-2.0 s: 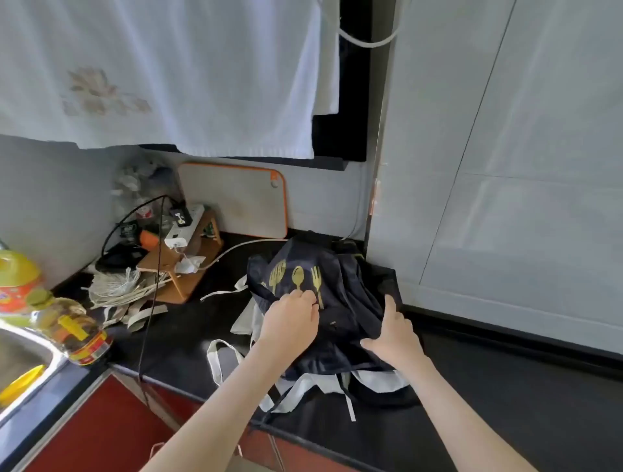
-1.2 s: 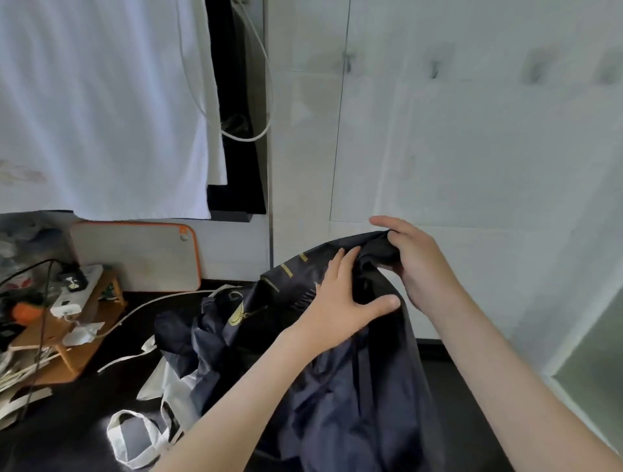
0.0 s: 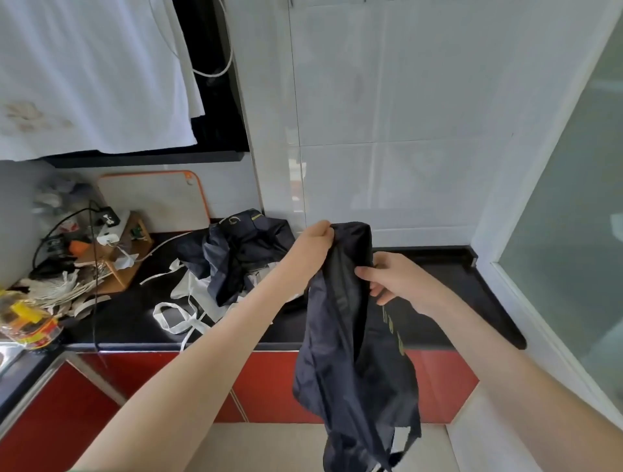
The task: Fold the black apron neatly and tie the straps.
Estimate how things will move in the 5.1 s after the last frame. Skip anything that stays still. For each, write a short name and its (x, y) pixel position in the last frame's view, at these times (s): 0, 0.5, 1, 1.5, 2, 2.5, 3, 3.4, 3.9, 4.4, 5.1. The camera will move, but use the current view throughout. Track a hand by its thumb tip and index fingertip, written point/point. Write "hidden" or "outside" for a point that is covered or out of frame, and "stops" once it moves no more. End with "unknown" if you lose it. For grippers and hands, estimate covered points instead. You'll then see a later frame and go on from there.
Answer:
black apron with gold cutlery print: (352, 346) (306, 316) (301, 323) (347, 323) (342, 323) (335, 333) (348, 336) (328, 334) (342, 331) (350, 324) (343, 332)
left hand: (327, 233)/(324, 240) (309, 245)/(311, 242) (291, 251)/(299, 254) (291, 286)/(280, 289) (287, 269)/(290, 272) (350, 290)/(343, 281) (343, 263)/(342, 282) (354, 253)/(358, 270) (336, 298)/(327, 305) (341, 286)/(343, 291) (317, 321)/(308, 322)
right hand: (356, 272)/(357, 274) (354, 274)/(352, 285) (379, 302)/(377, 289) (422, 279)/(425, 291) (440, 298)/(431, 293) (363, 282)/(355, 287) (375, 294)/(388, 271) (346, 320)/(335, 323) (372, 262)/(376, 270) (377, 265)/(379, 272) (377, 263)/(363, 253)

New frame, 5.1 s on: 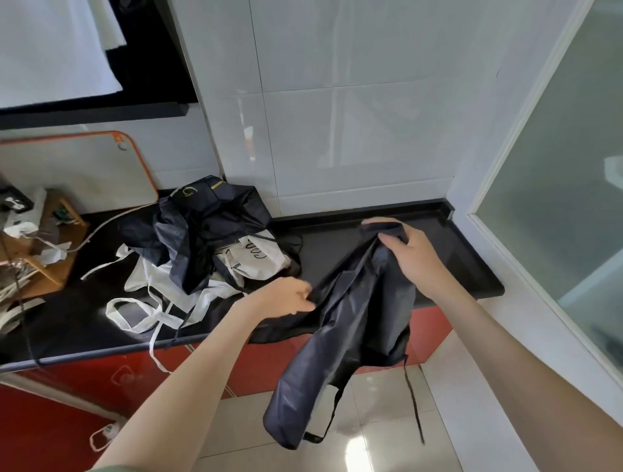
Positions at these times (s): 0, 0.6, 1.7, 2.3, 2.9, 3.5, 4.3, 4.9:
black apron with gold cutlery print: (350, 316) (343, 297) (325, 310) (350, 256) (365, 258) (346, 268) (346, 279) (370, 262)
left hand: (313, 303)/(303, 305) (292, 253)/(274, 273) (250, 268)/(244, 266) (263, 216)/(262, 214) (329, 242)/(306, 223) (352, 243)/(366, 229) (342, 254)/(352, 233) (369, 212)/(363, 220)
right hand: (380, 233)/(365, 223) (422, 228)/(431, 239) (437, 236)/(441, 241) (423, 189)/(436, 188) (386, 228)/(405, 203) (347, 265)/(340, 250) (404, 272)/(417, 267) (415, 254)/(413, 246)

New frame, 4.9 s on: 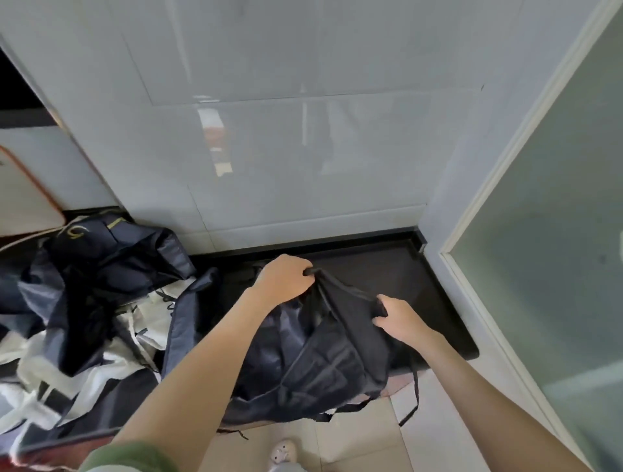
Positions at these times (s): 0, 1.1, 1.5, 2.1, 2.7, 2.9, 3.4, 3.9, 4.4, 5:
black apron with gold cutlery print: (307, 346) (236, 439) (244, 461) (266, 357) (289, 313) (287, 317) (283, 308) (285, 315) (299, 328) (299, 326)
left hand: (311, 271)/(302, 283) (177, 322)/(155, 337) (174, 345)/(163, 365) (166, 259)/(164, 248) (242, 269)/(230, 244) (245, 299)/(235, 263) (226, 265)/(231, 258) (241, 262)/(240, 263) (259, 286)/(252, 276) (246, 283)/(250, 281)
right hand: (372, 320)/(370, 305) (415, 328)/(408, 286) (418, 337)/(410, 307) (363, 256)/(356, 248) (324, 266)/(332, 252) (317, 268)/(332, 259) (335, 255)/(339, 256) (345, 268)/(334, 253) (349, 269)/(349, 259) (358, 270)/(363, 267)

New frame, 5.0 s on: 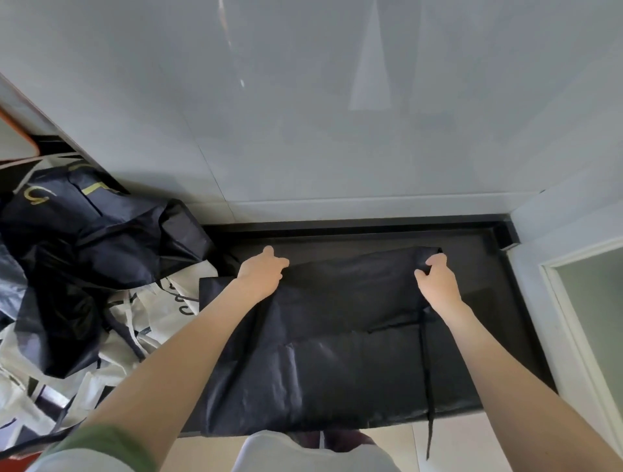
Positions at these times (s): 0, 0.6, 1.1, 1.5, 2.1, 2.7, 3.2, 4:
black apron with gold cutlery print: (341, 341) (351, 336) (351, 334) (347, 338) (372, 334) (372, 330) (372, 343) (367, 351)
left hand: (275, 270)/(279, 265) (359, 304)/(352, 266) (347, 295)/(337, 252) (408, 319)/(399, 268) (378, 322)/(386, 274) (341, 309)/(338, 299) (208, 415)/(206, 431) (221, 445)/(224, 431)
right hand: (422, 270)/(427, 265) (449, 286)/(460, 275) (469, 306)/(476, 308) (465, 319)/(480, 288) (529, 272)/(535, 253) (400, 308)/(393, 296) (313, 389)/(307, 367) (320, 425)/(301, 368)

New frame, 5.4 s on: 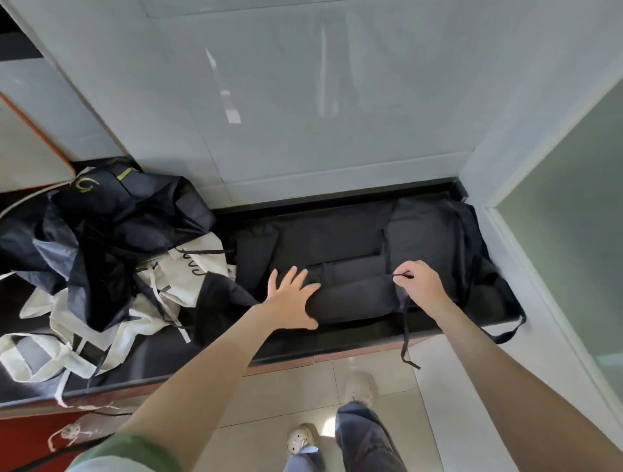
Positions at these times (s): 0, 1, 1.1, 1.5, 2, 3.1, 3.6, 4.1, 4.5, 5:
black apron with gold cutlery print: (350, 272) (358, 267) (359, 269) (350, 270) (355, 276) (338, 266) (342, 260) (342, 258) (327, 254) (331, 270)
left hand: (315, 320)/(318, 277) (371, 287)/(364, 252) (367, 294)/(362, 253) (354, 258)/(353, 238) (350, 269)/(350, 240) (270, 216)/(257, 228) (239, 227)/(233, 225) (247, 242)/(241, 236) (217, 234)/(206, 218) (291, 297)/(291, 248)
right hand: (398, 277)/(396, 277) (389, 273)/(388, 275) (392, 271)/(395, 273) (374, 259)/(379, 266) (425, 218)/(438, 223) (327, 272)/(324, 245) (342, 266)/(337, 239) (338, 262)/(336, 239) (319, 259)/(323, 236) (314, 258)/(316, 235)

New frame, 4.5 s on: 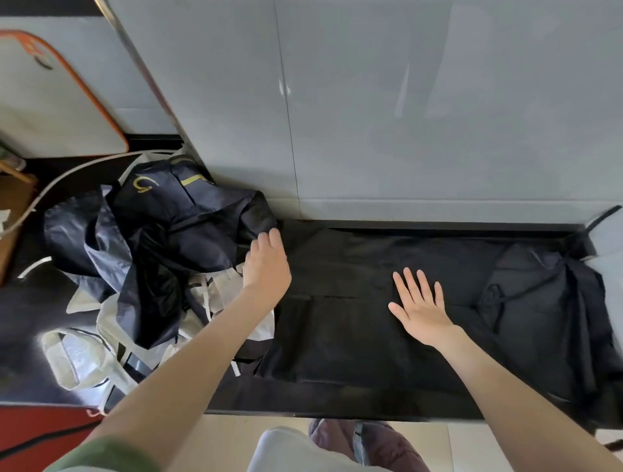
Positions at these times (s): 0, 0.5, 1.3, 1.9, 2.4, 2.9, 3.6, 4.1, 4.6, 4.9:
black apron with gold cutlery print: (414, 311) (405, 319) (413, 321) (408, 315) (396, 319) (387, 312) (399, 319) (410, 318) (425, 326) (413, 322)
left hand: (282, 258)/(272, 235) (354, 341)/(360, 279) (315, 324)/(354, 282) (392, 315)/(400, 276) (425, 349)/(442, 287) (464, 344)/(470, 295) (438, 284)/(451, 286) (379, 272)/(385, 276) (428, 262)/(438, 249) (370, 255)/(349, 236)
right hand: (392, 301)/(400, 273) (387, 299)/(392, 270) (466, 315)/(478, 286) (422, 312)/(437, 282) (552, 352)/(588, 324) (590, 351)/(585, 350) (539, 327)/(562, 308) (521, 342)/(546, 319) (421, 302)/(419, 283) (449, 310)/(448, 308)

